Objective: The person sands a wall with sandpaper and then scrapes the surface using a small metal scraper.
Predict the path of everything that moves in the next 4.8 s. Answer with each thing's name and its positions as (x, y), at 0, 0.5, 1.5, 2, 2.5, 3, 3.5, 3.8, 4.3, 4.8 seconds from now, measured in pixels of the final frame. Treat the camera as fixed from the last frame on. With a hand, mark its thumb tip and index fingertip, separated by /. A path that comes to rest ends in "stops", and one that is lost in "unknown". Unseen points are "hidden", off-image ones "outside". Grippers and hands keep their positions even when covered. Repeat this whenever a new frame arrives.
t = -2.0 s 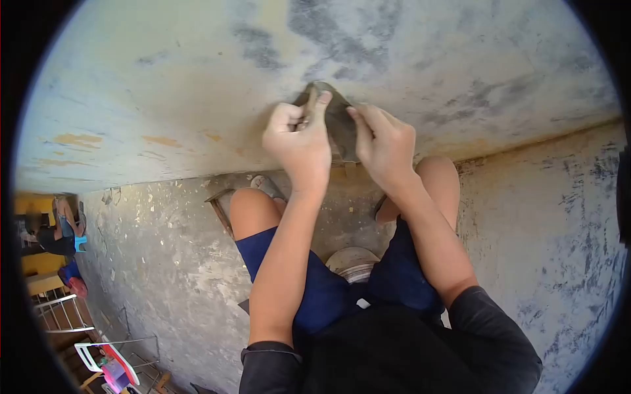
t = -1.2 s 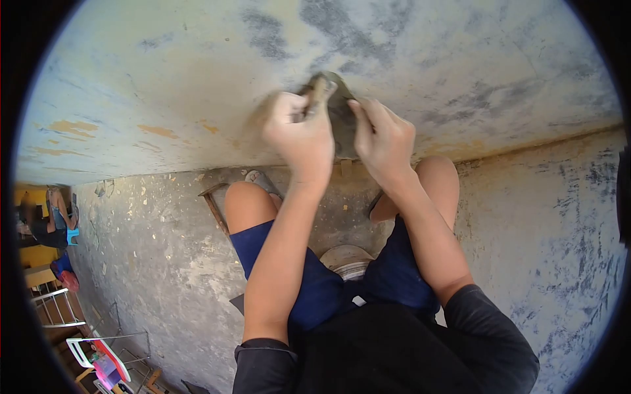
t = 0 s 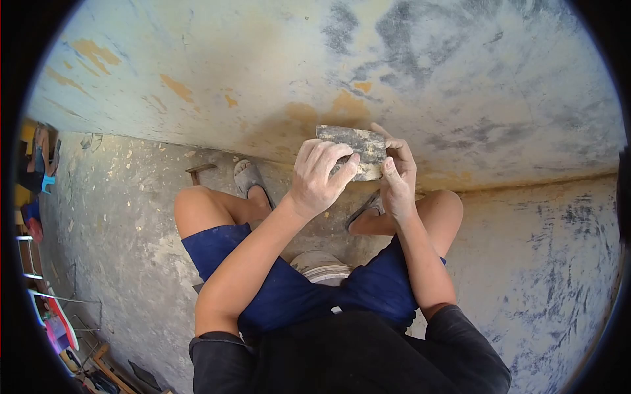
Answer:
worn gray sandpaper sheet: (353, 150) (358, 142) (354, 171) (346, 169) (360, 179) (337, 196) (345, 192) (342, 195) (342, 211) (343, 195)
left hand: (346, 164)/(356, 157) (354, 169)/(354, 148) (354, 156)/(351, 166) (341, 171)/(326, 137) (350, 168)/(346, 151) (351, 185)/(344, 183) (351, 176)/(349, 174) (349, 179)/(346, 176) (344, 214)/(331, 205) (347, 192)/(329, 188)
right hand: (382, 156)/(380, 144) (351, 158)/(350, 144) (375, 153)/(347, 137) (364, 160)/(361, 143) (366, 165)/(363, 146) (354, 187)/(353, 176) (352, 186)/(356, 186) (350, 188)/(351, 186) (353, 209)/(356, 200) (355, 184)/(347, 163)

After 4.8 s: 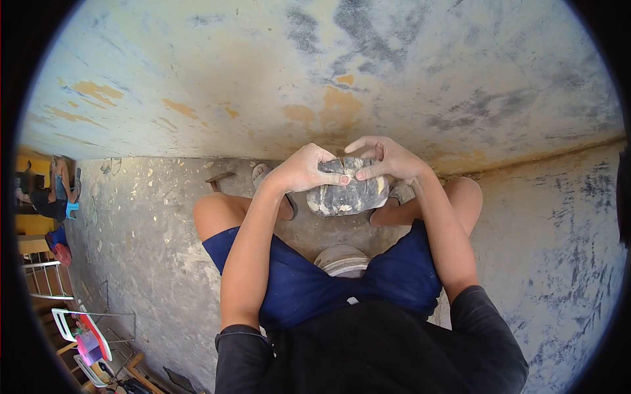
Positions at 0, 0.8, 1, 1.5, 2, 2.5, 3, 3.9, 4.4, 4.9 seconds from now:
worn gray sandpaper sheet: (347, 187) (348, 182) (349, 182) (360, 168) (359, 167) (358, 162) (367, 164) (328, 146) (346, 139) (367, 81)
torn sandpaper scrap: hidden hidden hidden hidden hidden hidden (324, 164) (321, 213) stops
left hand: (349, 183)/(334, 181) (347, 190)/(335, 186) (348, 189)/(335, 185) (344, 184)/(329, 180) (340, 186)/(335, 177) (347, 187)/(334, 177) (342, 172)/(331, 171) (319, 126)/(325, 126) (327, 121)/(312, 128) (314, 94)/(225, 83)
right hand: (358, 175)/(349, 155) (353, 172)/(349, 161) (352, 171)/(350, 159) (351, 164)/(352, 156) (355, 163)/(352, 157) (351, 172)/(350, 161) (357, 169)/(360, 163) (339, 169)/(327, 149) (344, 145)/(343, 137) (365, 94)/(344, 74)

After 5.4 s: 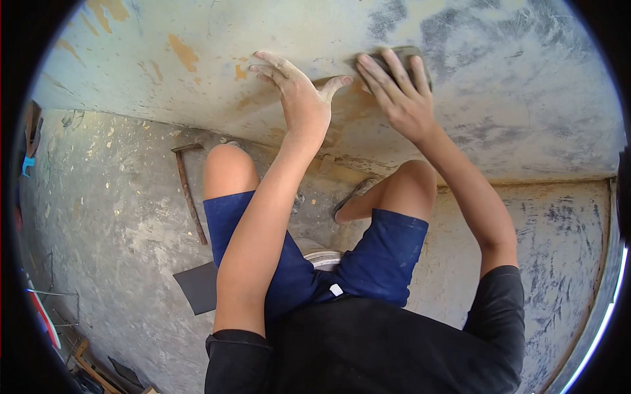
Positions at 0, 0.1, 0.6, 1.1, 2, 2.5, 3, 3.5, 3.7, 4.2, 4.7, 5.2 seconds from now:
worn gray sandpaper sheet: (396, 71) (401, 72) (420, 92) (406, 78) (415, 74) (428, 87) (412, 79) (411, 76) (422, 84) (397, 69) (413, 77) (425, 90)
right hand: (379, 87)/(362, 62) (388, 93)/(370, 69) (404, 107)/(390, 84) (389, 94)/(373, 71) (400, 95)/(382, 70) (415, 104)/(398, 81) (395, 96)/(378, 71) (397, 98)/(381, 73) (406, 100)/(390, 76) (381, 89)/(361, 63) (398, 96)/(380, 71) (411, 105)/(399, 82)

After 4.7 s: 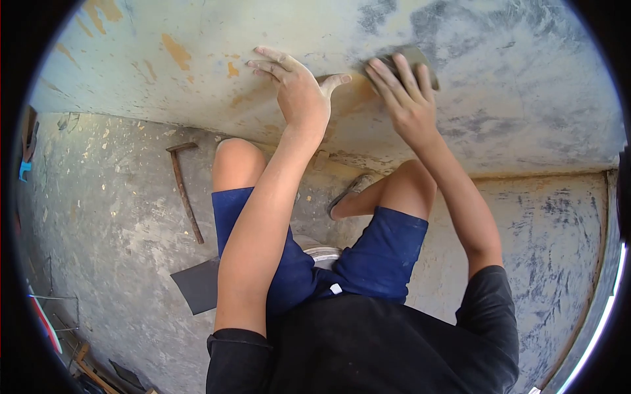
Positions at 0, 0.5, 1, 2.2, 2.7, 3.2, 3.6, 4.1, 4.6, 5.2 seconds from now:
worn gray sandpaper sheet: (404, 70) (417, 83) (405, 74) (396, 65) (413, 73) (422, 82) (422, 77) (398, 65) (391, 70) (406, 71)
right hand: (389, 89)/(371, 65) (404, 98)/(391, 75) (387, 88)/(372, 65) (381, 83)/(361, 58) (402, 92)/(382, 69) (409, 99)/(392, 77) (410, 95)/(391, 72) (385, 85)/(363, 61) (381, 95)/(363, 70) (393, 93)/(375, 68)

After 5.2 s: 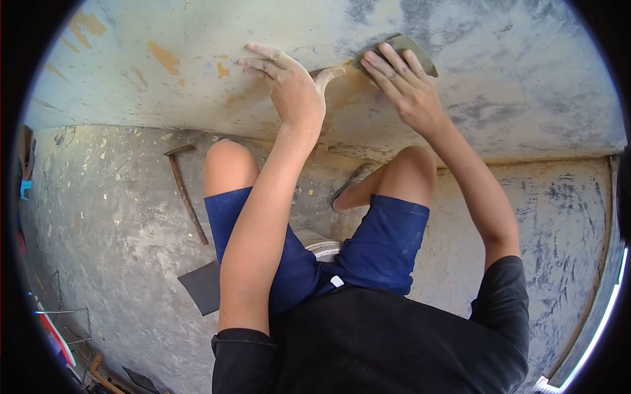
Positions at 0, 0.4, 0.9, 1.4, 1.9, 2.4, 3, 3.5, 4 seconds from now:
worn gray sandpaper sheet: (399, 59) (396, 56) (395, 61) (411, 65) (387, 56) (399, 63) (385, 54) (402, 66) (401, 64)
right hand: (388, 82)/(367, 58) (384, 80)/(361, 56) (394, 87)/(374, 62) (403, 89)/(383, 65) (383, 82)/(360, 57) (393, 90)/(374, 65) (376, 79)/(354, 55) (397, 87)/(379, 64) (390, 84)/(374, 59)

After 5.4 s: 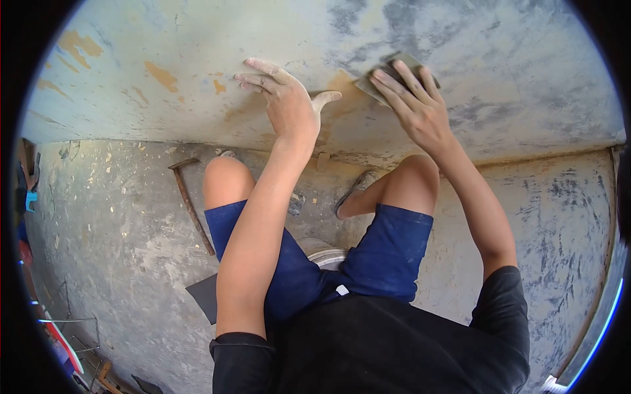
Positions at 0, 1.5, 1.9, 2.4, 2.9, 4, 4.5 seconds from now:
worn gray sandpaper sheet: (398, 78) (363, 75) (372, 79) (379, 79) (355, 74) (366, 82) (349, 81)
left hand: (329, 93)/(248, 62) (313, 94)/(250, 61) (291, 88)/(253, 61) (289, 90)/(253, 61) stops
right hand: (389, 100)/(375, 76) (359, 98)/(334, 77) (368, 103)/(351, 82) (367, 100)/(351, 81) (344, 96)/(325, 76) (357, 101)/(345, 79) (332, 102)/(324, 78)

